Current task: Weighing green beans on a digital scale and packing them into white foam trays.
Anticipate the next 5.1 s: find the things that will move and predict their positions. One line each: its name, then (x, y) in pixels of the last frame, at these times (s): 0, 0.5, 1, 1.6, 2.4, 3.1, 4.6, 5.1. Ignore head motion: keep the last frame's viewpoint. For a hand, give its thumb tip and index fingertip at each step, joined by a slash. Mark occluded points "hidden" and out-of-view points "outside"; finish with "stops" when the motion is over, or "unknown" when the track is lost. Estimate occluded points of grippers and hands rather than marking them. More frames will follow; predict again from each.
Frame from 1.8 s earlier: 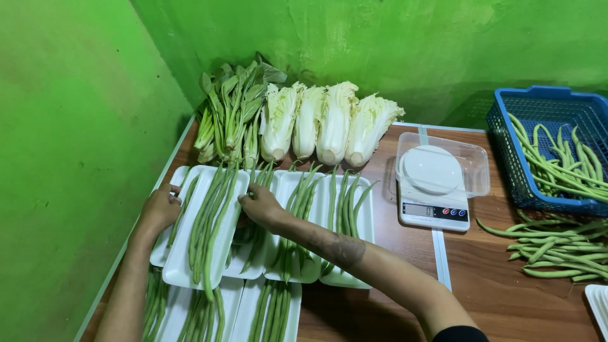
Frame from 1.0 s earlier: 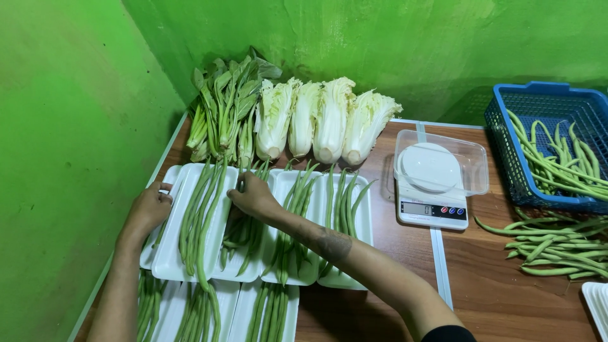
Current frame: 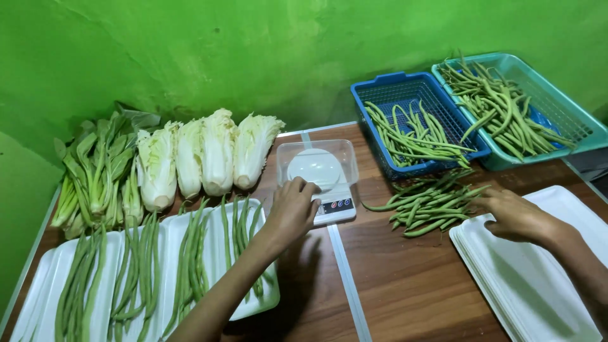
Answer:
empty white foam tray: (527, 285) (556, 285) (412, 241) (372, 245) stops
clear plastic container: (317, 165) (317, 165) (317, 165) (317, 165) (369, 83) (342, 145) (344, 150) (344, 150)
pair of green beans: hidden hidden hidden hidden hidden hidden (461, 114) (362, 170)
left hand: (319, 202)/(318, 193) (362, 169)/(361, 161) (353, 169)/(351, 160) (342, 173)/(337, 162) (337, 170)/(331, 159) (331, 169)/(328, 159) (347, 172)/(343, 157) (356, 161)/(364, 154)
right hand: (491, 227)/(466, 203) (513, 227)/(503, 213) (461, 217)/(444, 182) (382, 181)/(388, 161) (405, 95)/(403, 101) (377, 155)/(378, 146) (468, 128)/(476, 120) (383, 183)/(363, 182)

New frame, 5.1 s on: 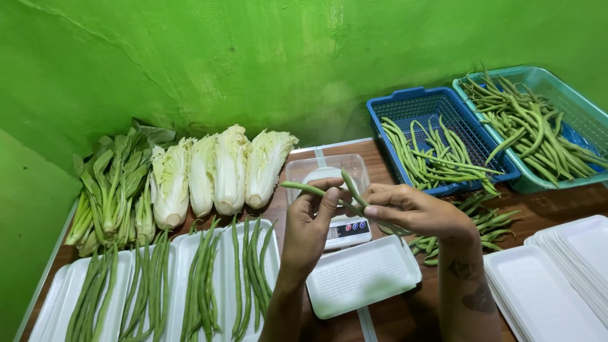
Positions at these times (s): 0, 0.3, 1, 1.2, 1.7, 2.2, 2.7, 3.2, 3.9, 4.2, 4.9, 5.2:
pair of green beans: (346, 199) (354, 208) (286, 171) (289, 167) (300, 171) (289, 159) (303, 166) (315, 171) (326, 178) stops
left hand: (337, 190)/(346, 181) (349, 198)/(351, 187) (298, 181)/(300, 173) (300, 182)/(301, 178) (283, 180)/(275, 169) (302, 180)/(308, 179) (292, 181)/(302, 170) (291, 180)/(261, 155) (290, 179)/(279, 160) (291, 180)/(282, 161) (294, 181)/(289, 167) (294, 180)/(291, 164)
right hand: (369, 210)/(348, 209) (350, 214)/(335, 214) (361, 205)/(349, 201) (362, 203)/(347, 207) (358, 171)/(357, 164) (353, 216)/(343, 206) (367, 205)/(353, 203) (360, 192)/(353, 185) (317, 206)/(317, 204) (327, 194)/(327, 193) (417, 178)/(426, 167) (397, 158)/(409, 137)

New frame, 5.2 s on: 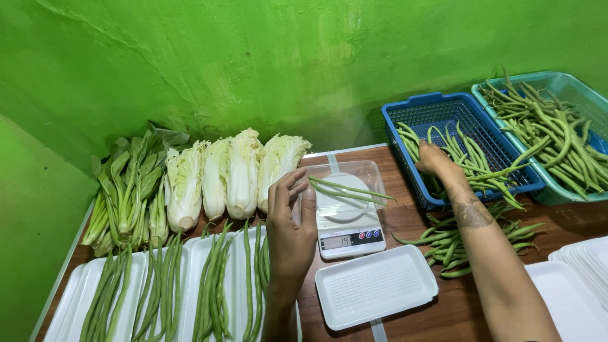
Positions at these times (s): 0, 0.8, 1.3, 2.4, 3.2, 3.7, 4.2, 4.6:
small bunch of green beans: hidden (510, 114) (458, 114) (335, 233) (349, 239) (331, 229) (333, 230) (338, 230)
single green bean: hidden hidden hidden hidden hidden (359, 239) (351, 257) (358, 255)
left hand: (310, 190)/(307, 173) (323, 192)/(319, 170) (355, 205)/(352, 182) (317, 190)/(333, 184) (371, 211)/(379, 218) (339, 198)/(353, 202) (362, 209)/(365, 206) (369, 219)/(373, 220)
right hand: (413, 165)/(425, 143) (511, 96)/(495, 100) (452, 118)/(451, 117) (377, 256)/(333, 250) (383, 183)/(386, 192) (389, 193)/(379, 193) (367, 205)/(362, 200) (383, 194)/(377, 189)

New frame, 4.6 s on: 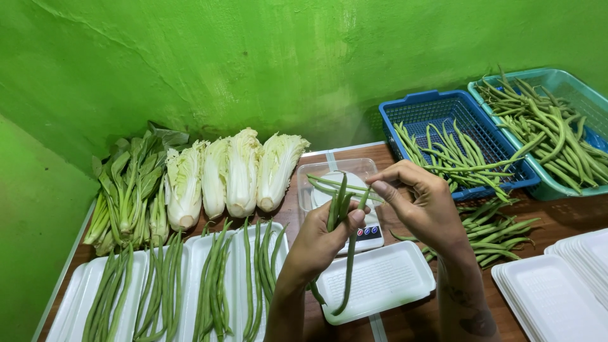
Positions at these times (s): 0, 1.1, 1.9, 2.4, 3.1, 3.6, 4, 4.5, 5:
left hand: (362, 212)/(366, 214) (354, 205)/(360, 208) (360, 208)/(364, 210) (357, 205)/(359, 211) stops
right hand: (375, 188)/(369, 182) (357, 208)/(357, 204) (361, 206)/(362, 203) (358, 210)/(361, 207) (361, 201)/(361, 204) (364, 196)/(366, 197) (363, 198)/(363, 201) (368, 200)/(364, 199) (360, 204)/(360, 203)

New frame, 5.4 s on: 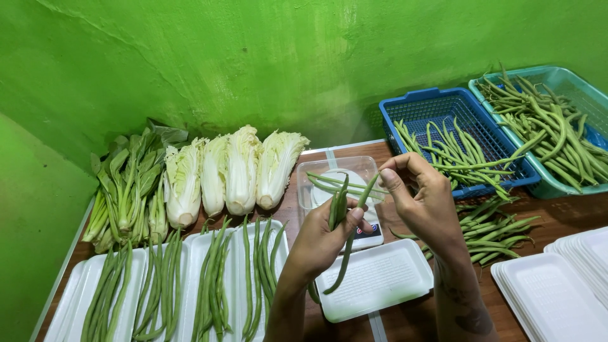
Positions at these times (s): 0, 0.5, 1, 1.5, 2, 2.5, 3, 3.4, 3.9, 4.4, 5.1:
small bunch of green beans: (333, 222) (338, 224) (308, 218) (304, 226) (310, 220) (306, 219) (309, 216) (318, 212) (316, 214) (320, 214) (323, 215)
single green bean: (351, 235) (398, 184) (371, 189) (364, 187) (353, 186) (353, 183) (345, 190) stops
single long green bean: hidden hidden hidden hidden hidden hidden hidden (337, 238) (348, 243) (354, 251) (350, 252)
left hand: (364, 210)/(370, 212) (366, 220)/(368, 222) (335, 205)/(342, 201) (298, 187)/(306, 176) (319, 194)/(325, 183) (312, 193)/(319, 181) (319, 195)/(327, 185) (328, 191)/(342, 188) (342, 195)/(346, 192) (347, 197)/(353, 198) (349, 198)/(360, 202)
right hand: (385, 172)/(380, 169) (427, 150)/(430, 158) (380, 204)/(370, 186) (356, 173)/(351, 159) (346, 185)/(340, 177) (355, 188)/(351, 184) (346, 182)/(343, 178) (343, 186)/(340, 184) (343, 191)/(337, 190) (348, 190)/(345, 189) (354, 194)/(352, 195)

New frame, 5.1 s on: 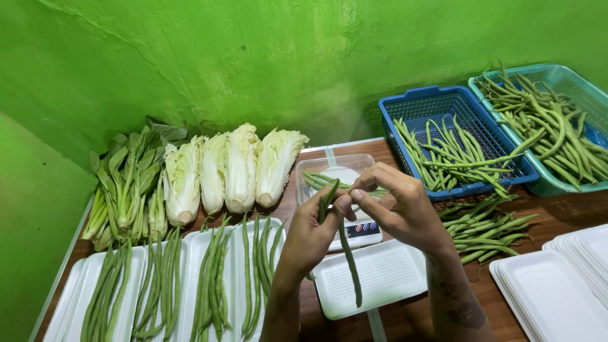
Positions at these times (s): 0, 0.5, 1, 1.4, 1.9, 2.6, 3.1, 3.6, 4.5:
small bunch of green beans: (322, 213) (323, 213) (327, 213) (332, 215) (325, 213) (337, 219) (331, 214) (336, 218) (318, 211)
single long green bean: (349, 250) (346, 250) (363, 250) (351, 247) (346, 239) (356, 262) (345, 260) (346, 243) (380, 159)
left hand: (347, 196)/(358, 200) (349, 197)/(357, 196) (352, 199)/(363, 201) (357, 211)/(366, 207) (349, 196)/(360, 203) (362, 211)/(371, 213) (356, 199)/(367, 215) (361, 211)/(369, 229) (330, 210)/(333, 220)
right hand: (353, 192)/(351, 193) (352, 196)/(353, 198) (352, 190)/(353, 192) (377, 169)/(371, 169) (355, 195)/(353, 197) (367, 186)/(365, 187) (355, 197)/(354, 198) (362, 188)/(354, 176) (351, 197)/(343, 186)

